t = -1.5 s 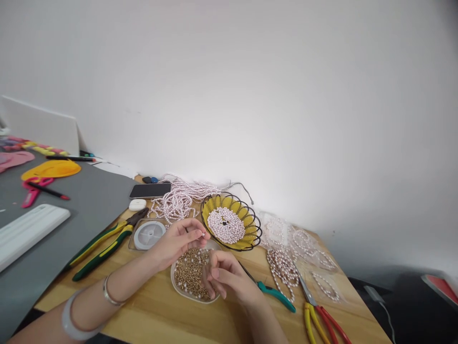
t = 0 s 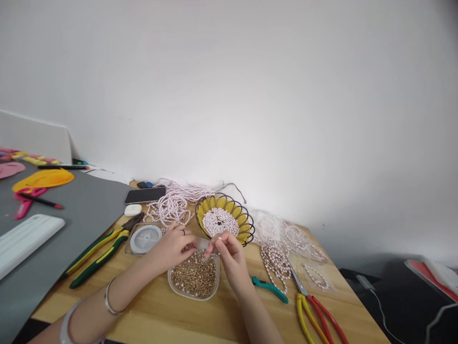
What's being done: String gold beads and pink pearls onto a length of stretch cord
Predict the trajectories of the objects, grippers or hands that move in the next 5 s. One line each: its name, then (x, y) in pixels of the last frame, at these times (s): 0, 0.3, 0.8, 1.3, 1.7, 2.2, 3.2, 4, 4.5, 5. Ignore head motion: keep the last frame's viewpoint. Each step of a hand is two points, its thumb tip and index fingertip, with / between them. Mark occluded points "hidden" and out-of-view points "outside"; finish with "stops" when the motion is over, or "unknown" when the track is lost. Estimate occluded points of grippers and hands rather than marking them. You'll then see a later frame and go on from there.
clear stretch cord strung with pearls and gold beads: (219, 240) (219, 239) (220, 238) (209, 264) (206, 273) (206, 273) (206, 272) (204, 273) (204, 269) (205, 253)
pink pearl: (220, 238) (219, 238) (220, 237) (209, 263) (206, 273) (206, 272) (206, 271) (204, 273) (204, 269) hidden
left hand: (194, 247)/(194, 250) (193, 250)/(195, 253) (195, 247)/(196, 253) (203, 241)/(201, 244) (199, 240)/(200, 243) (199, 241)/(200, 243) (200, 244)/(199, 246) (200, 244)/(199, 246) (200, 248)/(197, 252) (198, 235)/(201, 240)
right hand: (217, 239)/(215, 249) (217, 238)/(215, 248) (219, 239)/(217, 248) (207, 266)/(211, 272) (204, 279)/(210, 282) (204, 279)/(210, 282) (204, 279)/(210, 282) (203, 280)/(209, 281) (202, 275)/(207, 277) (202, 254)/(202, 263)

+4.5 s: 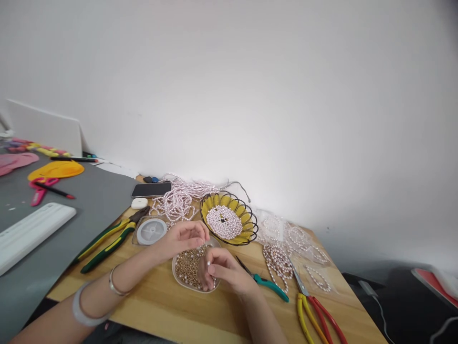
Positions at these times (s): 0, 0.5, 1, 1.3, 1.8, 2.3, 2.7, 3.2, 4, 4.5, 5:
clear stretch cord strung with pearls and gold beads: (208, 263) (209, 248) (220, 236) (220, 235) (217, 244) (210, 259) (209, 259) (209, 260) (210, 259) (210, 259) (207, 248)
pink pearl: hidden hidden hidden hidden hidden (202, 228) (201, 229) (200, 231) (201, 232) (201, 231) (205, 242)
left hand: (206, 242)/(202, 246) (203, 230)/(206, 235) (198, 255)/(201, 251) (199, 254)/(202, 255) (206, 238)/(208, 234) (204, 228)/(202, 222) (204, 230)/(202, 222) (204, 231)/(202, 224) (204, 231)/(202, 225) (204, 232)/(202, 225) (204, 235)/(208, 223)
right hand: (206, 269)/(211, 271) (207, 248)/(206, 258) (217, 236)/(218, 243) (217, 236)/(218, 245) (213, 245)/(216, 255) (207, 263)/(213, 267) (207, 264)/(211, 267) (207, 265)/(210, 268) (208, 265)/(211, 268) (208, 264)/(212, 267) (204, 252)/(208, 259)

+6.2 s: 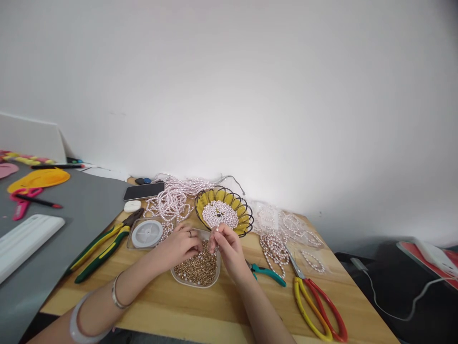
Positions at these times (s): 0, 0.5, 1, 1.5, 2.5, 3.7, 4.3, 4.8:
clear stretch cord strung with pearls and gold beads: (217, 230) (217, 230) (216, 229) (216, 230) (215, 231) (204, 255) stops
left hand: (197, 252)/(200, 252) (197, 245)/(198, 247) (195, 251)/(196, 250) (195, 252)/(196, 253) (196, 241)/(195, 248) (198, 231)/(196, 233) (198, 232)/(194, 235) (194, 228)/(203, 238)
right hand: (215, 231)/(216, 241) (215, 231)/(217, 241) (214, 232)/(216, 242) (214, 231)/(215, 242) (213, 233)/(214, 241) (205, 265)/(208, 266) (204, 264)/(208, 266) (201, 265)/(203, 267)

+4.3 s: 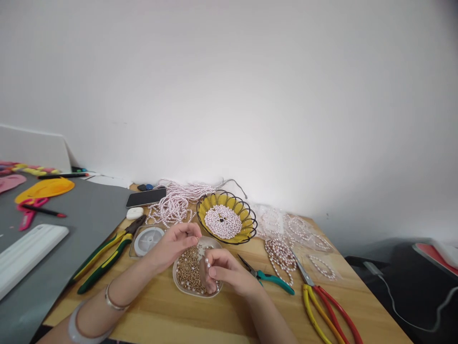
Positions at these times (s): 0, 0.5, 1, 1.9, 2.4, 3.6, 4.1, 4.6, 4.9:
clear stretch cord strung with pearls and gold beads: (207, 262) (204, 264) (229, 238) (218, 246) (209, 255) (208, 257) (206, 245) (213, 239) (214, 237)
pink pearl: hidden hidden hidden hidden (199, 233) (199, 236) (205, 242) hidden hidden
left hand: (200, 239)/(196, 242) (196, 235)/(206, 245) (202, 255)/(210, 255) (205, 244)/(205, 244) (201, 232)/(200, 231) (199, 236)/(199, 235) (194, 230)/(201, 215) (198, 252)/(201, 253) (199, 254)/(203, 255)
right hand: (207, 272)/(211, 274) (203, 274)/(206, 275) (226, 244)/(224, 251) (217, 252)/(217, 262) (207, 264)/(211, 269) (207, 267)/(212, 270) (203, 252)/(206, 258) (211, 242)/(211, 250) (211, 241)/(213, 249)

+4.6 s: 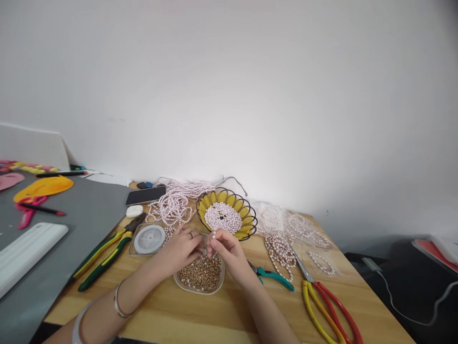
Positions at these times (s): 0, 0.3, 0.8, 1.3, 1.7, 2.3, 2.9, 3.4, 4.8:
clear stretch cord strung with pearls and gold beads: (213, 236) (214, 234) (209, 246) (205, 258) (204, 257) (203, 255) (209, 246) (220, 235) (214, 241)
left hand: (198, 250)/(201, 250) (199, 251)/(203, 252) (202, 232)/(195, 230) (199, 230)/(194, 228) (199, 231)/(195, 227) (200, 232)/(199, 231) (197, 222)/(193, 238) (204, 233)/(200, 239) (200, 242)/(204, 238)
right hand: (211, 240)/(211, 247) (211, 239)/(213, 246) (206, 252)/(209, 260) (203, 269)/(208, 269) (203, 267)/(208, 270) (202, 267)/(208, 269) (205, 255)/(207, 261) (217, 241)/(215, 249) (211, 249)/(214, 258)

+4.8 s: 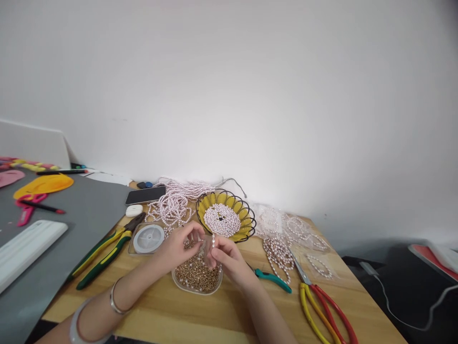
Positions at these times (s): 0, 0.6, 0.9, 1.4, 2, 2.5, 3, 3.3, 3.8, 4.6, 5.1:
clear stretch cord strung with pearls and gold beads: (213, 242) (206, 256) (203, 260) (206, 256) (206, 256) (205, 258) (204, 258) (205, 255) (206, 251) (206, 248) (206, 247)
left hand: (199, 243)/(203, 239) (198, 232)/(195, 226) (199, 233)/(197, 220) (199, 233)/(196, 226) (201, 233)/(201, 234) (199, 235)/(203, 230) (200, 235)/(204, 231) (200, 236)/(203, 224) (199, 236)/(197, 236) stops
right hand: (210, 249)/(213, 259) (205, 267)/(211, 271) (203, 272)/(209, 274) (205, 269)/(210, 272) (205, 268)/(210, 272) (204, 272)/(210, 274) (204, 272)/(209, 274) (204, 265)/(210, 270) (204, 260)/(209, 267) (204, 254)/(209, 262) (203, 254)/(208, 263)

